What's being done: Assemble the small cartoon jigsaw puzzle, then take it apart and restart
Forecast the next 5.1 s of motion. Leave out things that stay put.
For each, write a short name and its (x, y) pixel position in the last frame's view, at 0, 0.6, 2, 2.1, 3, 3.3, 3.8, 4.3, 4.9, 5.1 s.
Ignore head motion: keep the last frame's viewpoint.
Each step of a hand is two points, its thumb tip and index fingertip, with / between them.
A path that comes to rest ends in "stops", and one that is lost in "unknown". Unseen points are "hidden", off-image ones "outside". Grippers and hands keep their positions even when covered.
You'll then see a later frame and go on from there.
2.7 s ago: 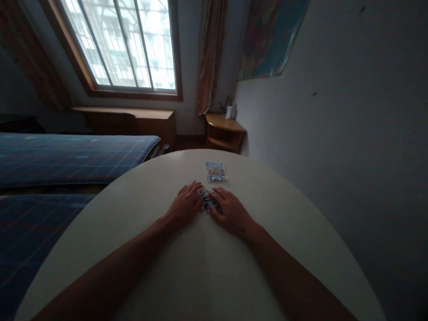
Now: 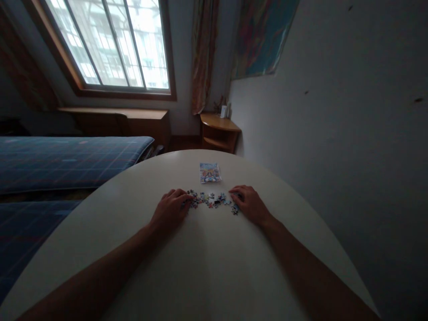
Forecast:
left hand: (189, 201)/(193, 199) (190, 199)/(192, 199) (194, 212)/(202, 210) (195, 213)/(202, 211) (204, 228)/(213, 224) (201, 222)/(210, 218) (199, 221)/(208, 208) (202, 225)/(211, 213) (203, 226)/(213, 217) (199, 219)/(205, 204)
right hand: (232, 195)/(229, 193) (221, 208)/(217, 203) (230, 207)/(221, 202) (236, 206)/(228, 202) (240, 208)/(233, 207) (238, 209)/(234, 206) (239, 201)/(234, 196) (231, 207)/(228, 205) (235, 201)/(230, 198) (243, 198)/(235, 192)

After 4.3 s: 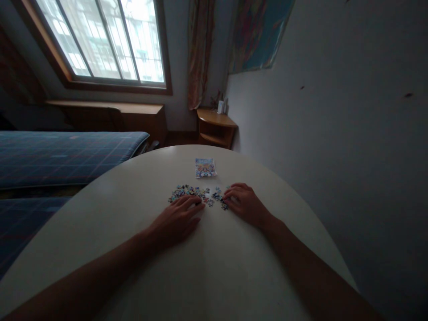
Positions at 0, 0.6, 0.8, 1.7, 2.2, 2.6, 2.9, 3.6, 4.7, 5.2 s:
left hand: (197, 218)/(207, 207) (198, 219)/(208, 211) (194, 213)/(200, 199) (190, 207)/(194, 197) (183, 200)/(186, 190) (183, 198)/(188, 191) (185, 198)/(191, 195) (176, 200)/(180, 195) (185, 203)/(185, 203) (200, 225)/(202, 226)
right hand: (226, 201)/(224, 199) (230, 195)/(225, 192) (238, 192)/(230, 187) (243, 196)/(244, 195) (246, 190)/(247, 191) (244, 189)/(243, 189) (228, 199)/(221, 198) (223, 204)/(214, 205) (222, 205)/(216, 205) (219, 209)/(213, 209)

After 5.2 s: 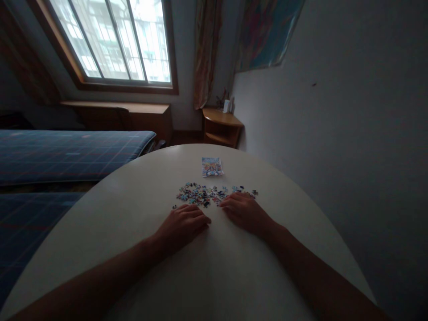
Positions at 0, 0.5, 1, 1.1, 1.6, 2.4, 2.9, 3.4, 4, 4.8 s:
teal jigsaw piece: hidden (213, 217) (212, 215) (212, 215) (211, 216) (213, 215) (218, 215) (223, 214) stops
left hand: (207, 224)/(209, 225) (192, 203)/(196, 201) (191, 206)/(195, 200) (192, 207)/(197, 203) (200, 209)/(202, 209) (200, 220)/(208, 214) (200, 220)/(213, 219) (205, 220)/(210, 220) stops
right hand: (226, 209)/(220, 209) (218, 223)/(213, 222) (219, 225)/(213, 219) (219, 225)/(213, 220) (219, 225)/(213, 221) (221, 222)/(214, 220) (220, 228)/(215, 229) (226, 216)/(226, 219) (234, 201)/(231, 199) (238, 195)/(234, 192)

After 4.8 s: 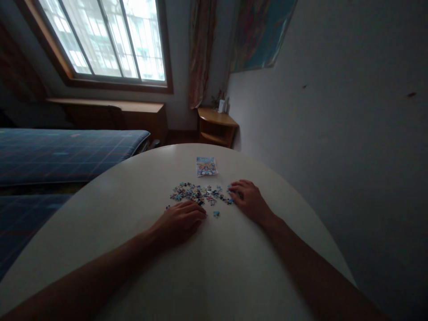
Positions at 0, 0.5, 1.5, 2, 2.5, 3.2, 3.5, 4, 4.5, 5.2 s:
left hand: (199, 220)/(206, 221) (198, 218)/(205, 219) (198, 217)/(203, 220) (198, 217)/(203, 220) (197, 218)/(202, 220) (199, 216)/(203, 212) (202, 214)/(202, 213) (198, 208)/(197, 211) (205, 212)/(200, 213) (197, 214)/(200, 211)
right hand: (232, 194)/(228, 190) (233, 194)/(232, 191) (217, 215)/(214, 211) (229, 194)/(226, 187) (230, 191)/(227, 189) (226, 197)/(220, 194) (210, 209)/(205, 207) (205, 211)/(205, 206) (207, 211)/(205, 208) (210, 208)/(207, 205)

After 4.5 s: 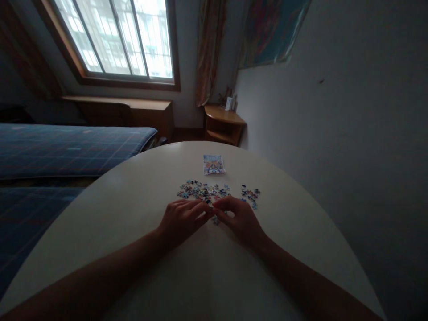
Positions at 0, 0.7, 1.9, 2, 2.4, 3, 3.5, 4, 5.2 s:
light blue jigsaw piece: (216, 221) (216, 221) (216, 221) (216, 221) (216, 221) (216, 221) (216, 224) hidden (220, 230)
blue jigsaw piece: (255, 206) (255, 206) (255, 206) (255, 206) (252, 207) (249, 208) (243, 218) (221, 225) (222, 234)
left hand: (212, 212)/(208, 212) (203, 213)/(207, 210) (206, 213)/(210, 215) (206, 213)/(210, 215) (207, 214)/(213, 216) (207, 213)/(209, 217) (213, 231)/(217, 230) (209, 225)/(208, 228) (210, 227)/(218, 224)
right hand: (214, 211)/(213, 208) (217, 207)/(214, 205) (214, 213)/(213, 211) (215, 213)/(212, 212) (239, 196)/(237, 196) (250, 210)/(250, 208) (246, 220)/(245, 220) (225, 224)/(222, 225) (227, 201)/(227, 196)

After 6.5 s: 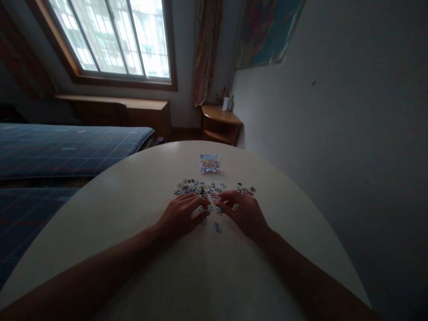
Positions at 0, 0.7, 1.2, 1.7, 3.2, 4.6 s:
left hand: (207, 211)/(207, 207) (207, 210)/(206, 210) (205, 216)/(210, 215) (204, 214)/(207, 216) (204, 216)/(210, 215) (205, 220)/(215, 215)
right hand: (218, 203)/(217, 196) (215, 210)/(214, 196) (218, 209)/(215, 205) (219, 210)/(216, 209) (220, 212)/(214, 211) (224, 214)/(220, 210)

